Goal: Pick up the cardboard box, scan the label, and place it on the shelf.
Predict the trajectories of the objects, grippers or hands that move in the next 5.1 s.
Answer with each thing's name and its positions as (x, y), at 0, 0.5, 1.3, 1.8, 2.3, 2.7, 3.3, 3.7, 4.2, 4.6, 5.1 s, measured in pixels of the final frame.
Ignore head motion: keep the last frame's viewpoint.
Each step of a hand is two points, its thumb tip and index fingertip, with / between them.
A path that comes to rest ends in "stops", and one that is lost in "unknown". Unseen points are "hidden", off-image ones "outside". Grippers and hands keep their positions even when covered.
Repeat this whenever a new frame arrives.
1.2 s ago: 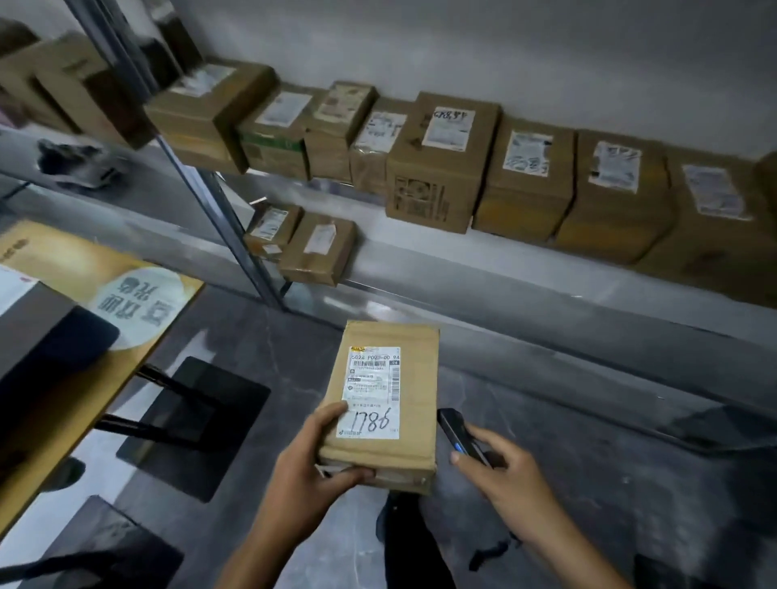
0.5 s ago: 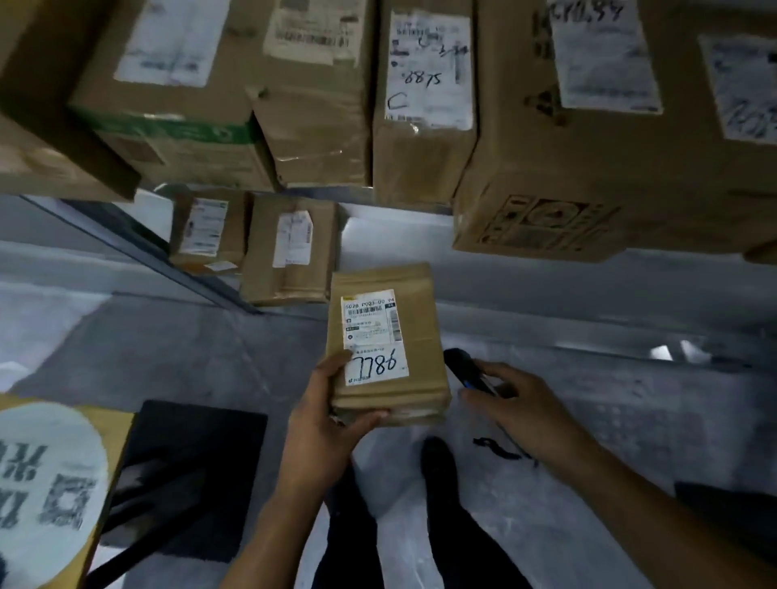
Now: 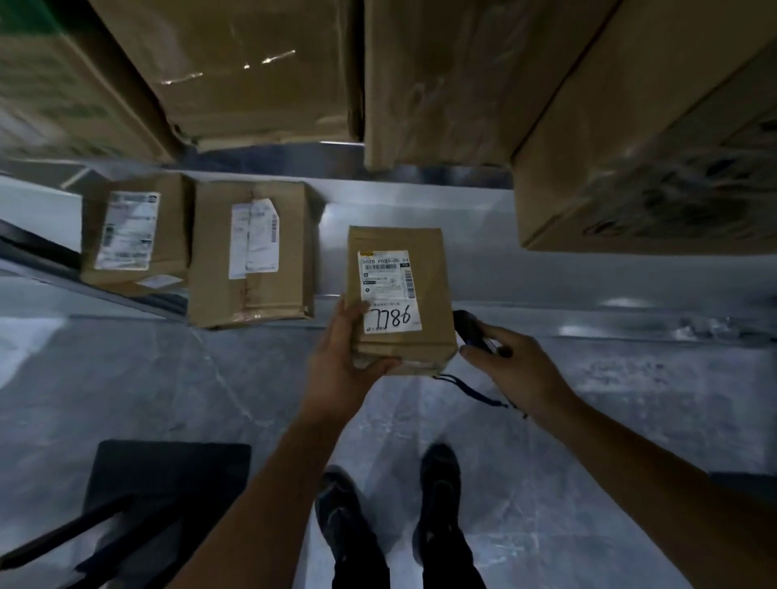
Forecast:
cardboard box with label marked 7786: (399, 295) (396, 256) (353, 236) (356, 242) stops
black handheld barcode scanner: (476, 335) (465, 294) (436, 290) (419, 288) (415, 293) (412, 294) (415, 296) (418, 291) (480, 343) outside hidden
small cardboard box with two white labels: (136, 234) (136, 234) (136, 234) (136, 234) (136, 234) (138, 227) (146, 226) (152, 227) stops
left hand: (397, 362)/(368, 302) (441, 339)/(392, 258) (407, 319)/(373, 242) (297, 345)/(214, 301) (268, 325)/(203, 288) (206, 261)/(154, 229) (231, 289)/(172, 234) (275, 320)/(252, 245) (316, 369)/(265, 269) outside/(526, 435) unknown
right hand: (463, 343)/(466, 317) (457, 305)/(457, 284) (430, 300)/(430, 277) (411, 295)/(412, 272) (407, 300)/(410, 276) (408, 296)/(417, 276) (407, 306)/(412, 286) (411, 302)/(416, 283) (468, 362)/(479, 327) outside unknown

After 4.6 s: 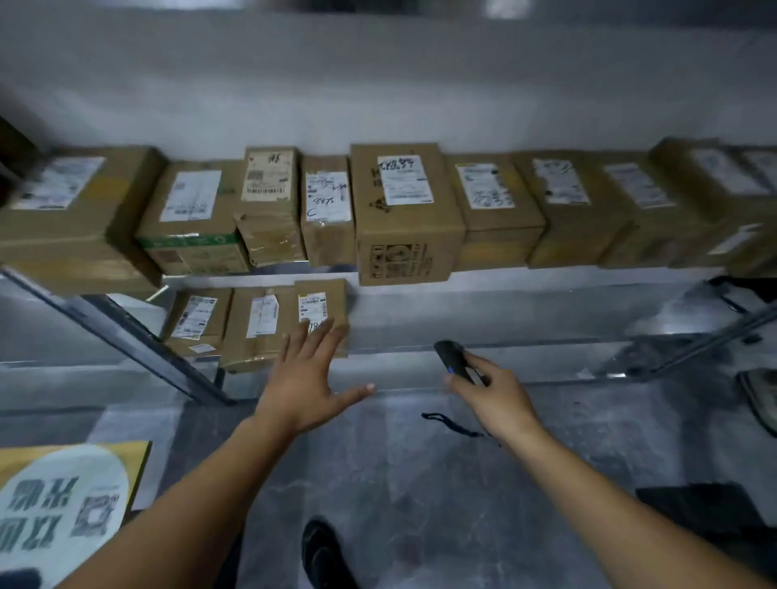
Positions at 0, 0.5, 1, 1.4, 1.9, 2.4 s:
black handheld barcode scanner: (456, 362) (679, 465) outside outside (687, 329) (635, 312)
left hand: (372, 384)/(344, 320) (620, 546)/(534, 402) outside/(692, 386) (753, 390)/(697, 330) (668, 338)/(634, 304) (636, 329)/(609, 302)
right hand: (448, 375)/(458, 348) (676, 491)/(678, 436) outside outside (683, 333)/(692, 320) (631, 319)/(642, 304)

